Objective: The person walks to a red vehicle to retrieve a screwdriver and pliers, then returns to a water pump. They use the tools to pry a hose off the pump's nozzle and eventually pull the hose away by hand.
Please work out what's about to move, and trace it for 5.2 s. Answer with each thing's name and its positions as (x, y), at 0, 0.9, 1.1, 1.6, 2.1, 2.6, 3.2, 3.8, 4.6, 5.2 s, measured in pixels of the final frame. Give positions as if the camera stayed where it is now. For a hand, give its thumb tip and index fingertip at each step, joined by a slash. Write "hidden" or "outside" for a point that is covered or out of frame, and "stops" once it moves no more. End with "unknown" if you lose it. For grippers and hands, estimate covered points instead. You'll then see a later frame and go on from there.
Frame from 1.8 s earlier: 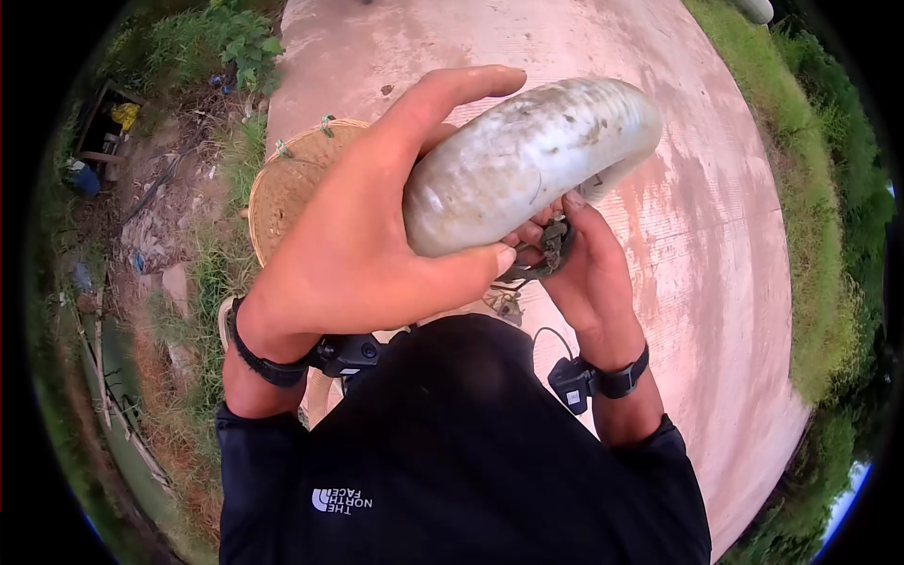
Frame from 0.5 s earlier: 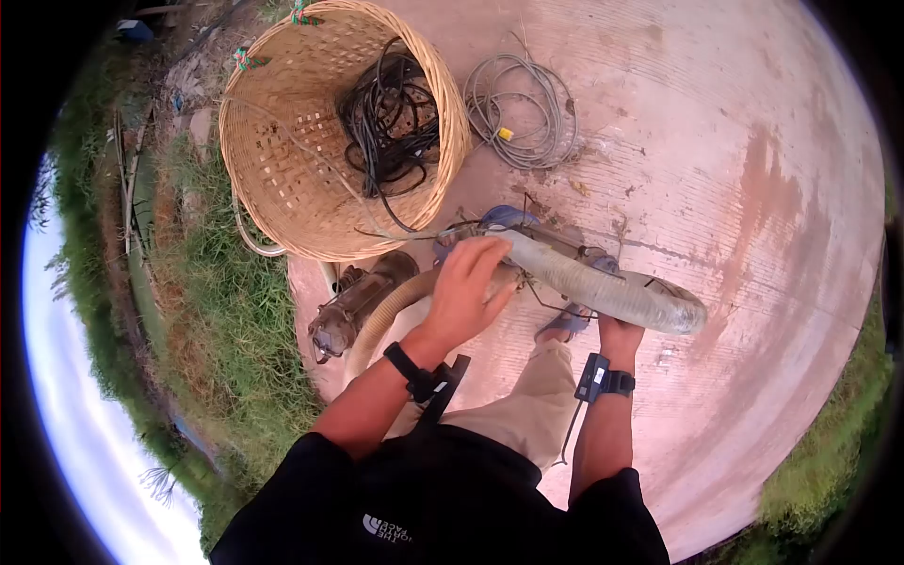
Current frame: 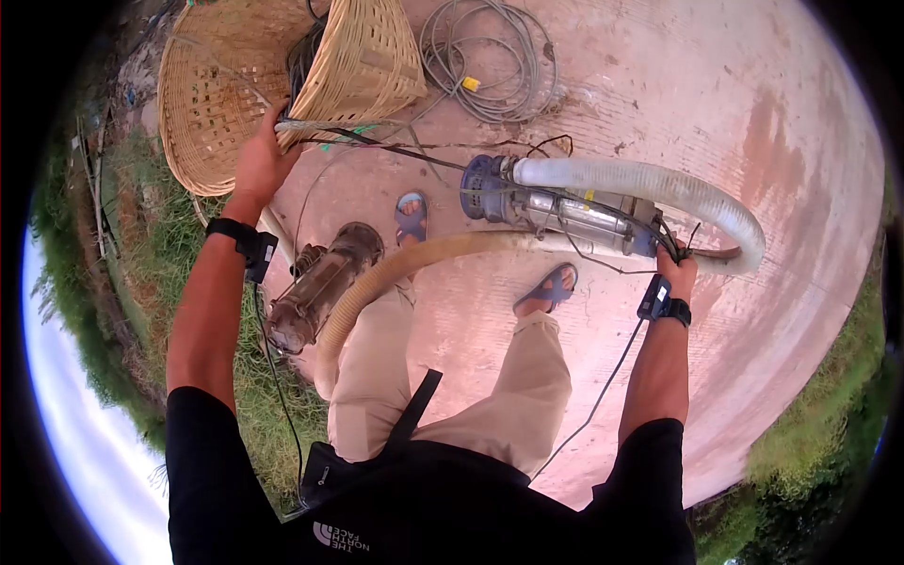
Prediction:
steel and blue water pump with white hose: (565, 212) (589, 170) stops
large wicker basket: (290, 78) (302, 64) (289, 61) stops
left hand: (298, 144)/(285, 102) (303, 140)/(286, 107) (305, 149)/(291, 114) (285, 240)/(275, 195) (527, 433)/(532, 403) (629, 375)/(629, 348) (745, 315)/(730, 298) unknown
right hand: (673, 243)/(663, 241) (629, 310)/(635, 302) (589, 359)/(593, 350) (581, 402)/(582, 388) (626, 458)/(623, 445) (672, 460)/(663, 447) (817, 369)/(811, 365) (881, 232)/(878, 235) unknown

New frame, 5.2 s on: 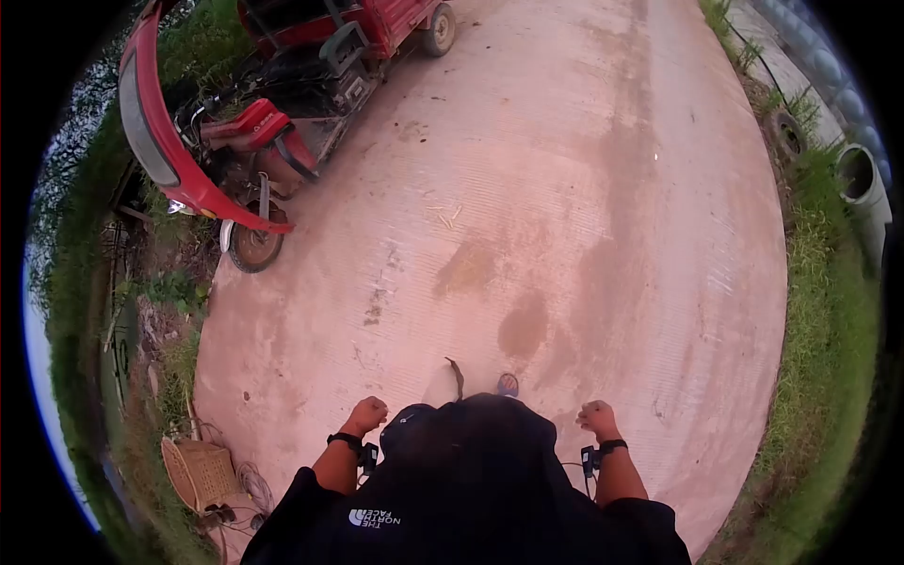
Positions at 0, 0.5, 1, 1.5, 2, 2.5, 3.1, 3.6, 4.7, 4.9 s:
left hand: (386, 406)/(384, 408) (410, 211)/(409, 216) (450, 87)/(445, 91) outside/(452, 3) outside outside outside stops
right hand: (583, 401)/(583, 404) (595, 229)/(595, 235) (592, 102)/(593, 107) (540, 19)/(541, 24) outside outside outside outside outside outside

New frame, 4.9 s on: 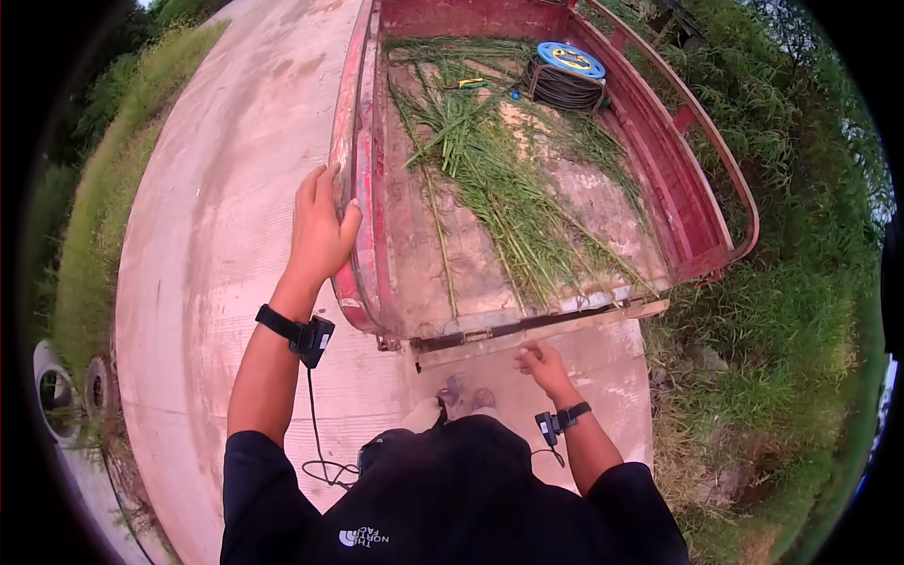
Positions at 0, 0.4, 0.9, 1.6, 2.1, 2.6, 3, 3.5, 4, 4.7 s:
left hand: (350, 202)/(338, 162) (335, 232)/(325, 198) (212, 302)/(212, 301) (223, 155)/(227, 154) (298, 108)/(305, 108) (301, 135)/(309, 135) (307, 138)/(316, 139) (286, 125)/(295, 122) (258, 95)/(265, 93) (285, 57)/(289, 55)
right hand: (522, 349)/(519, 344) (464, 284)/(459, 278) (265, 159)/(270, 150) (347, 73)/(353, 68) (356, 387)/(370, 392) (383, 365)/(396, 365) (381, 443)/(384, 444) (310, 252)/(311, 252) (295, 175)/(298, 177) (308, 91)/(304, 96)

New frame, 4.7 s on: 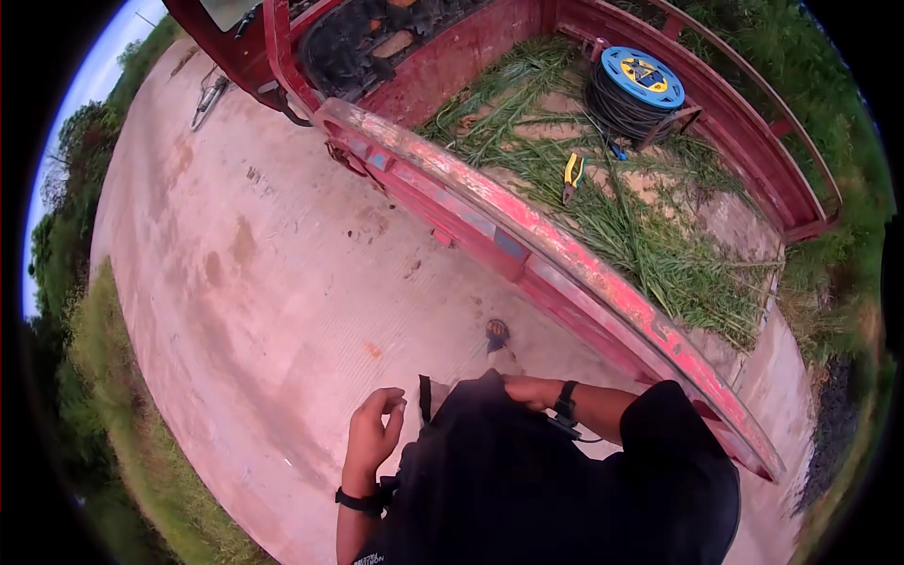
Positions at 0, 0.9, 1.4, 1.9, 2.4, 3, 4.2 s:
smartphone in green and yellow case: hidden hidden hidden hidden hidden (428, 336) (261, 327)
left hand: (401, 404)/(398, 392) (326, 341)/(330, 332) (318, 341)/(325, 331) (331, 337)/(340, 329) (317, 337)/(323, 329) (311, 321)/(321, 315) (220, 285)/(266, 288)
right hand: (480, 389)/(470, 393) (452, 377)/(457, 377) (441, 383)/(449, 378) (454, 377)/(458, 376) (452, 372)/(455, 367) (447, 344)/(459, 346) (300, 349)/(280, 317)

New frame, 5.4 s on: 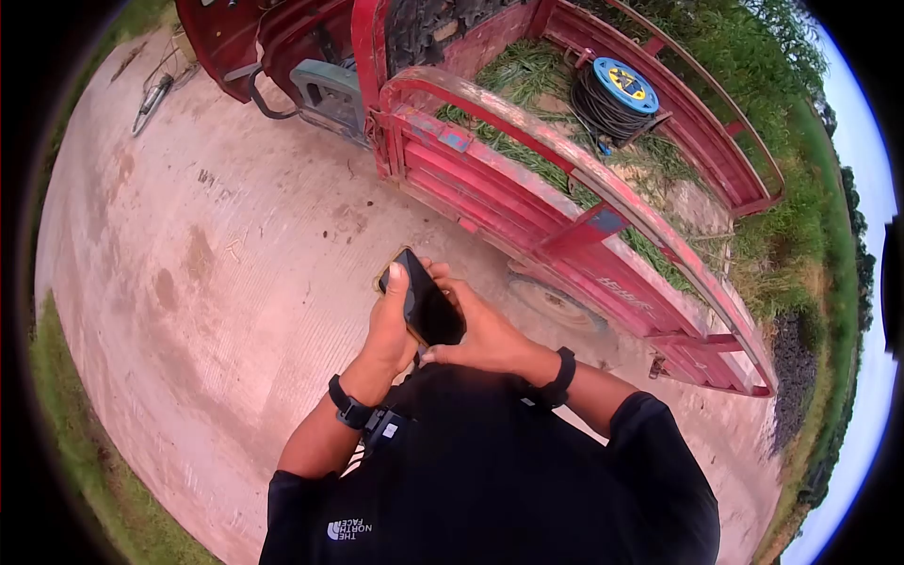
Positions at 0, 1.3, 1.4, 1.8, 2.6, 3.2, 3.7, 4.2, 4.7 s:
smartphone in green and yellow case: (422, 301) (530, 380) (510, 367) hidden hidden hidden hidden hidden hidden
yellow and green pliers: (575, 163) (575, 163) (575, 163) (575, 163) (575, 163) (570, 145) (568, 87) (570, 86) (580, 90)
long rusty wire: hidden hidden hidden hidden hidden hidden hidden (590, 167) (627, 139)
left hand: (393, 261)/(429, 257) (494, 368)/(502, 369) (492, 364)/(499, 364) (429, 267)/(439, 252) (569, 115)/(562, 94) (568, 116)/(558, 106) (558, 74)/(537, 69) (560, 84)/(543, 86) (569, 94)/(561, 99)
right hand: (431, 353)/(436, 282) (529, 390)/(534, 390) (502, 373)/(510, 372) (625, 311)/(614, 296) (586, 176)/(590, 177) (570, 161)/(565, 163) (586, 126)/(575, 129) (578, 168)/(579, 177) (616, 142)/(612, 144)

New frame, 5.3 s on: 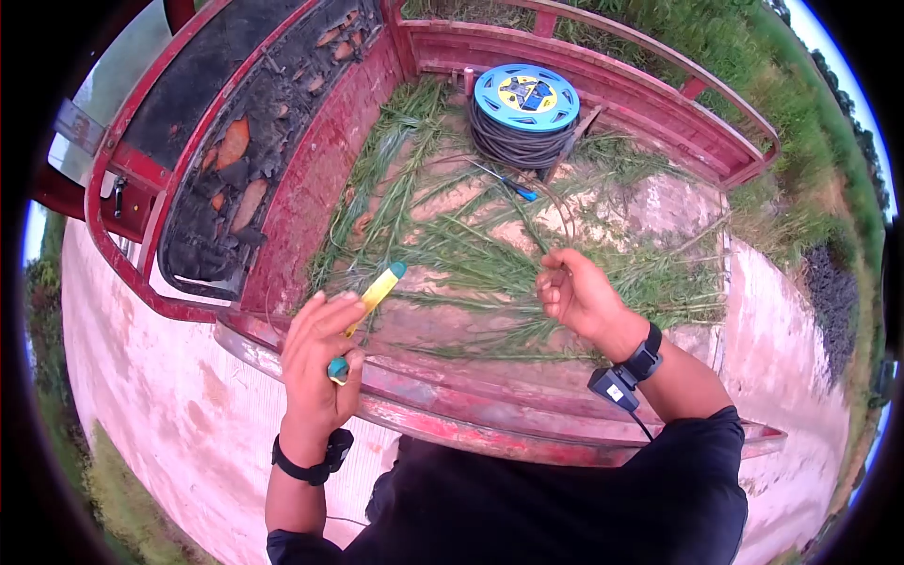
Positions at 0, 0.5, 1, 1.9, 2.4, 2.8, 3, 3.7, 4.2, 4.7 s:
yellow and green pliers: (360, 318) (153, 415) (124, 368) hidden outside outside outside (192, 534) (127, 454) (107, 413)
long rusty wire: (562, 226) (561, 306) (403, 123) (190, 448) hidden (202, 527) (210, 541) (193, 509) (128, 412) (113, 397)
blue-handled screwdriver: (514, 186) (519, 217) (523, 248) (516, 218) (390, 205) (297, 428) (281, 456) (227, 375) (172, 346) (145, 304)
left hand: (362, 344)/(353, 344) (135, 416)/(135, 389) (83, 359)/(87, 345) unknown
right hand: (552, 247)/(547, 257) (676, 259)/(630, 270) (561, 279)/(565, 278) (558, 213)/(561, 220) unknown

